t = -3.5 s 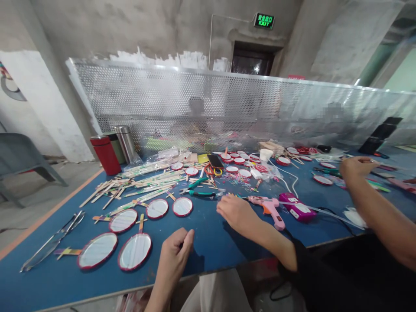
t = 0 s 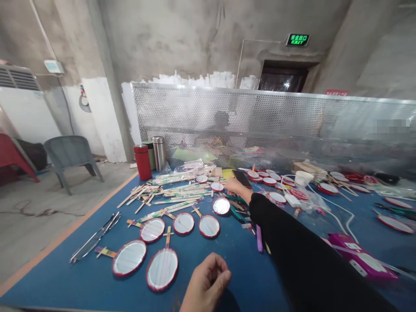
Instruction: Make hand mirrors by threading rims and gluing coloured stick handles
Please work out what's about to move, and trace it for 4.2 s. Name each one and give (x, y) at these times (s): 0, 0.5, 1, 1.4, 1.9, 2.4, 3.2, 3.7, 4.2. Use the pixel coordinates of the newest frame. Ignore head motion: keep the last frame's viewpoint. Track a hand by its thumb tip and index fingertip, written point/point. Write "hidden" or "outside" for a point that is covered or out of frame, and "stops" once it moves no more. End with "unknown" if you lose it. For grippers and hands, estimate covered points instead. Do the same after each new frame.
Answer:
round red-rimmed mirror: (222, 206) (222, 206) (229, 197) (242, 220) (230, 278) (233, 281) (233, 292) (230, 303) (237, 302)
thin pink elastic band: hidden hidden hidden hidden hidden (243, 226) (233, 241) (227, 265) (232, 267)
left hand: (232, 267)/(226, 277) (233, 268)/(226, 278) (233, 268)/(227, 278) (225, 257)/(221, 249) (225, 257)/(224, 255) (230, 263)/(225, 256) (229, 265)/(225, 264) (230, 270)/(225, 271) (230, 269)/(227, 278)

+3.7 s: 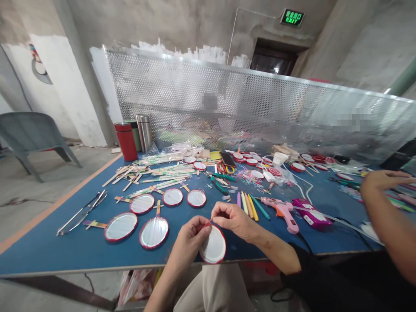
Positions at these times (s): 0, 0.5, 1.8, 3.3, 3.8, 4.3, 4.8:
round red-rimmed mirror: (213, 244) (218, 244) (211, 229) (213, 233) (215, 239) (210, 245) (211, 247)
thin pink elastic band: (211, 223) (215, 225) (208, 237) hidden hidden hidden hidden
thin blue-green elastic band: hidden hidden hidden hidden (236, 184) (207, 224) (213, 224)
left hand: (214, 225)/(210, 228) (213, 226)/(211, 233) (203, 217)/(201, 221) (206, 217)/(207, 220) (211, 223)/(208, 227) (210, 226)/(211, 224) (212, 228)/(208, 232)
right hand: (213, 221)/(215, 222) (218, 222)/(221, 226) (217, 247)/(215, 257) (239, 170)/(240, 168) (234, 184)/(234, 187) (210, 227)/(211, 230) (213, 221)/(216, 223)

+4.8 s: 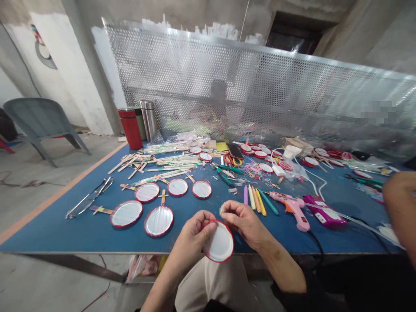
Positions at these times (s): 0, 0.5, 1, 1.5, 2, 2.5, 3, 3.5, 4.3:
round red-rimmed mirror: (218, 242) (218, 239) (220, 239) (219, 239) (221, 240) (222, 241) (220, 235) (218, 233) (219, 236)
thin blue-green elastic band: (219, 218) (215, 217) (218, 216) (214, 216) (218, 217) (225, 227) (220, 237) (215, 238) (219, 234)
left hand: (219, 222)/(214, 224) (219, 219)/(218, 221) (219, 221)/(215, 220) (217, 221)/(211, 227) (219, 221)/(216, 227) (216, 222)/(216, 228) (212, 219)/(213, 225) (208, 218)/(209, 221) (213, 221)/(215, 223)
right hand: (220, 214)/(222, 216) (216, 222)/(217, 224) (222, 210)/(222, 216) (215, 212)/(216, 217) (224, 209)/(226, 216) (238, 233)/(232, 238) (231, 255)/(223, 259) (230, 252)/(223, 254) (224, 227)/(221, 230)

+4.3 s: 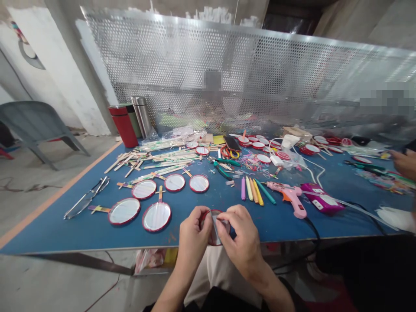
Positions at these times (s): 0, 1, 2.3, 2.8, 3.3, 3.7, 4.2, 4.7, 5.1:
round red-rimmed mirror: (216, 228) (218, 231) (218, 229) (216, 235) (218, 248) (217, 248) (215, 248) (216, 243) (217, 246)
thin blue-green elastic band: (215, 226) (217, 224) (214, 216) (210, 223) (216, 240) (216, 243) stops
left hand: (209, 214)/(212, 216) (213, 216)/(217, 217) (209, 215)/(213, 218) (208, 218)/(204, 222) (214, 228)/(208, 232) (213, 228)/(209, 232) (212, 227)/(209, 232) (211, 224)/(209, 229) (213, 224)/(212, 230)
right hand: (220, 219)/(217, 222) (223, 208)/(224, 214) (221, 206)/(219, 212) (215, 217)/(212, 219) (219, 226)/(223, 231) (217, 230)/(214, 232) (217, 250)/(216, 234) (219, 235)/(221, 228) (218, 227)/(219, 227)

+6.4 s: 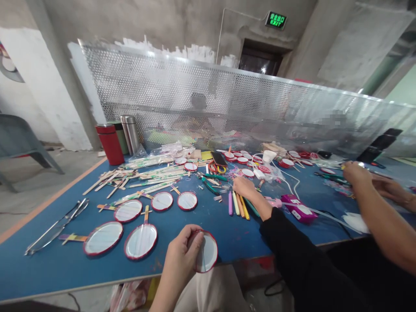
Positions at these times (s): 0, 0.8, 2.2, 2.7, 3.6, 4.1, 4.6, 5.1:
thin red elastic band: hidden hidden hidden hidden hidden (232, 184) (231, 182) (229, 192)
right hand: (231, 185)/(233, 181) (227, 207)/(224, 209) unknown

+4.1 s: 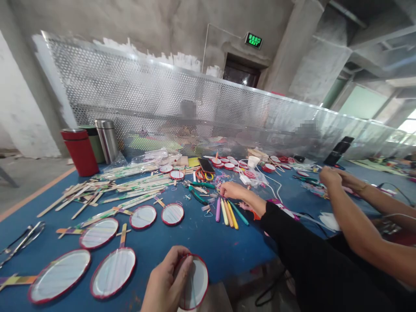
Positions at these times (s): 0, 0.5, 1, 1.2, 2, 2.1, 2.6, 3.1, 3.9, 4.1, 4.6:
round red-rimmed mirror: (194, 282) (194, 281) (193, 283) (190, 284) (186, 283) (186, 281) (187, 273) (190, 279) (189, 272) stops
thin red elastic band: (220, 192) (219, 190) (217, 203) (196, 239) (187, 249) (190, 247) (191, 270) (192, 259) (192, 273) stops
left hand: (192, 255)/(192, 261) (192, 256)/(192, 261) (191, 257)/(191, 261) (188, 258)/(190, 251) (185, 256)/(184, 259) (183, 255)/(182, 258) (178, 251)/(179, 252) (186, 257)/(188, 259) (178, 251)/(181, 253) stops
right hand: (220, 196)/(220, 193) (218, 195)/(219, 191) (217, 207)/(221, 209) (198, 246)/(202, 246) (196, 237)/(199, 243) (197, 244)/(200, 251) (200, 292)/(200, 309) (197, 270)/(189, 263) (200, 287)/(201, 298) stops

